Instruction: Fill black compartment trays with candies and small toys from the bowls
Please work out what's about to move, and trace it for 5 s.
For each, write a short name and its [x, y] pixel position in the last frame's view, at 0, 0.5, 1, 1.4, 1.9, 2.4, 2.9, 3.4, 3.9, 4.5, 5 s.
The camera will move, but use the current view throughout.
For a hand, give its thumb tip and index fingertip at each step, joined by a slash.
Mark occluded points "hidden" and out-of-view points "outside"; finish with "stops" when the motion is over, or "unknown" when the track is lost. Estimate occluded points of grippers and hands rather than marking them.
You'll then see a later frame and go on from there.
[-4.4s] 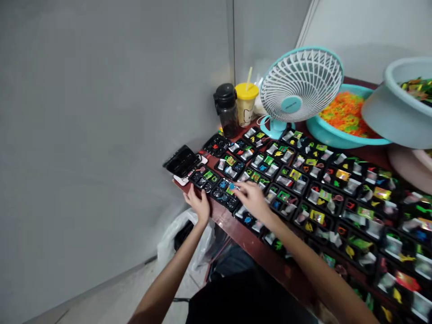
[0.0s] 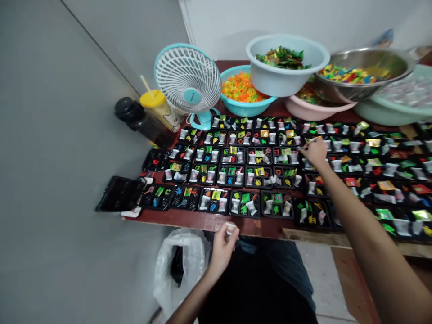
left hand: [237, 229]/[236, 233] [160, 192]/[160, 190] [175, 187]/[175, 185] [137, 195]/[141, 196] [165, 202]/[158, 205] [144, 203]/[139, 189] [148, 202]/[146, 193] [164, 196]/[163, 197] [157, 206]/[156, 204] [164, 205]/[163, 201] [164, 210]/[164, 203]
right hand: [299, 150]/[304, 149] [285, 165]/[289, 164] [188, 204]/[192, 201] [192, 198]/[189, 188] [219, 251]/[212, 253] [220, 251]/[216, 252] stops

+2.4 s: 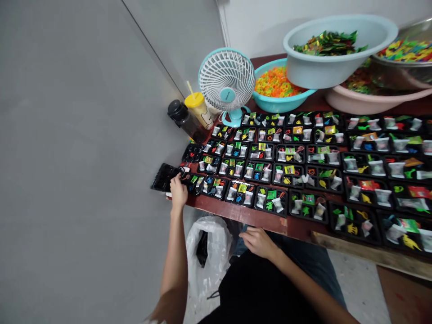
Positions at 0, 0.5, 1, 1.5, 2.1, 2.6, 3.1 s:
left hand: [183, 185]/[180, 173] [187, 184]/[185, 177] [199, 182]/[198, 182] [193, 189]/[192, 187] [199, 189]/[198, 185] [199, 193]/[199, 188] [197, 189]/[194, 186]

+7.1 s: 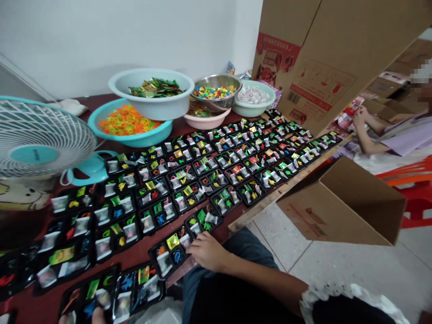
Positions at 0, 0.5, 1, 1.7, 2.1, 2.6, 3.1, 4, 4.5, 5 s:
black tray with blue toy and green packet: hidden [97, 295] [96, 297] [90, 298] [89, 296] [89, 298] [91, 296] [92, 295] [102, 287] [97, 296]
black tray with blue toy and yellow-green packet: [138, 290] [138, 290] [138, 290] [140, 277] stops
black tray with blue toy and gold packet: [172, 253] [174, 255] [167, 253] [162, 248] stops
black tray with green toys and dark green packet: [226, 201] [226, 201] [226, 201] [228, 203] [232, 202] [240, 197] [252, 189] [270, 180] [265, 184] [265, 184]
black tray with yellow and green toys: [251, 191] [251, 191] [251, 191] [251, 191] [255, 189] [260, 185] [270, 180] [284, 171] [282, 173] [282, 173]
right hand: [192, 257]/[188, 254] [193, 260]/[189, 257] [191, 258]/[186, 256] [232, 216]/[227, 216] [236, 216]/[234, 215] [245, 209]/[242, 207] [257, 201]/[254, 198] [272, 186]/[274, 187] [229, 218]/[227, 217] [209, 237]/[209, 237]

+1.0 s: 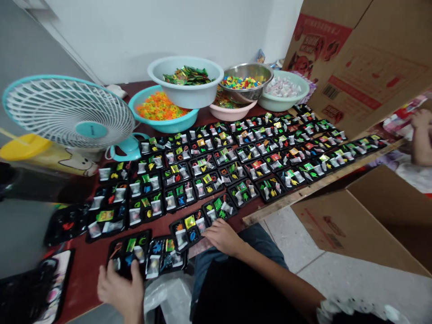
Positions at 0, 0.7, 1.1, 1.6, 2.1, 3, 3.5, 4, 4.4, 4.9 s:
black tray with blue toy and yellow-green packet: [167, 256] [164, 246] [166, 244] [166, 244] [166, 244] [166, 244] [166, 244] [166, 244] [168, 245] [173, 243]
black tray with blue toy and gold packet: [189, 230] [188, 226] [188, 226] [188, 226] [188, 226] [188, 226] [188, 226] [188, 226] [188, 226] [204, 220]
black tray with green toys and green packet: [219, 210] [219, 210] [219, 210] [219, 210] [219, 210] [219, 210] [219, 210] [222, 210] [240, 200] [270, 190]
black tray with green toys and dark green packet: [243, 193] [242, 195] [247, 195] [257, 192] [270, 185] [291, 180] stops
black tray with yellow and green toys: [270, 188] [270, 188] [272, 186] [280, 183] [291, 179] [310, 172] stops
left hand: [138, 259]/[110, 259] [168, 259]/[151, 246] [152, 261]/[120, 255] [128, 266]/[93, 264] [128, 261]/[96, 260] [129, 263]/[97, 258] [130, 260]/[108, 258] [137, 264]/[115, 260] [198, 249]/[189, 230] [174, 260]/[162, 238]
right hand: [206, 240]/[202, 237] [247, 208]/[242, 208] [251, 209]/[249, 208] [261, 204]/[258, 202] [274, 198]/[271, 195] [293, 186]/[295, 187] [245, 210]/[243, 209] [224, 224]/[223, 224] [242, 214]/[242, 213] [216, 234]/[213, 233]

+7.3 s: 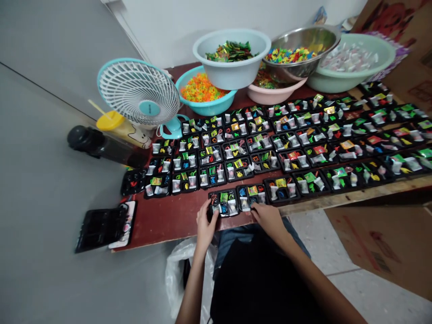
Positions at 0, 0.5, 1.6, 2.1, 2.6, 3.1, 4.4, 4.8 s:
stack of empty black trays: [101, 229] [101, 229] [123, 227] [223, 229] [235, 228] [235, 231] [236, 226] [233, 226]
empty black compartment tray: hidden hidden hidden hidden [205, 226] [198, 210] [194, 210] [194, 210]
empty black compartment tray: hidden hidden hidden hidden hidden hidden [167, 223] [167, 215]
left hand: [216, 211]/[211, 200] [221, 213]/[215, 200] [131, 234]/[116, 232] [211, 240]/[211, 226] [199, 235]/[201, 221] [187, 221]/[195, 202] [157, 242]/[160, 223] [186, 232]/[187, 224]
right hand: [253, 211]/[253, 211] [259, 206]/[256, 205] [270, 205]/[268, 200] [229, 250]/[224, 225] [230, 246]/[228, 225] [230, 251]/[236, 211] [232, 244]/[232, 220] [228, 244]/[231, 217]

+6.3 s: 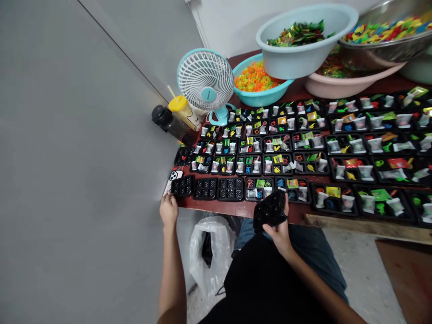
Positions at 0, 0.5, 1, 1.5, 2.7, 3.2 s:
stack of empty black trays: [270, 211] [267, 211] [207, 191] [161, 185] hidden hidden
left hand: [174, 197]/[175, 193] [184, 193]/[180, 189] [195, 201]/[195, 194] [156, 194]/[155, 195] [268, 82]/[255, 90] unknown
right hand: [262, 221]/[287, 195] [258, 224]/[281, 196] [262, 225]/[280, 190] unknown

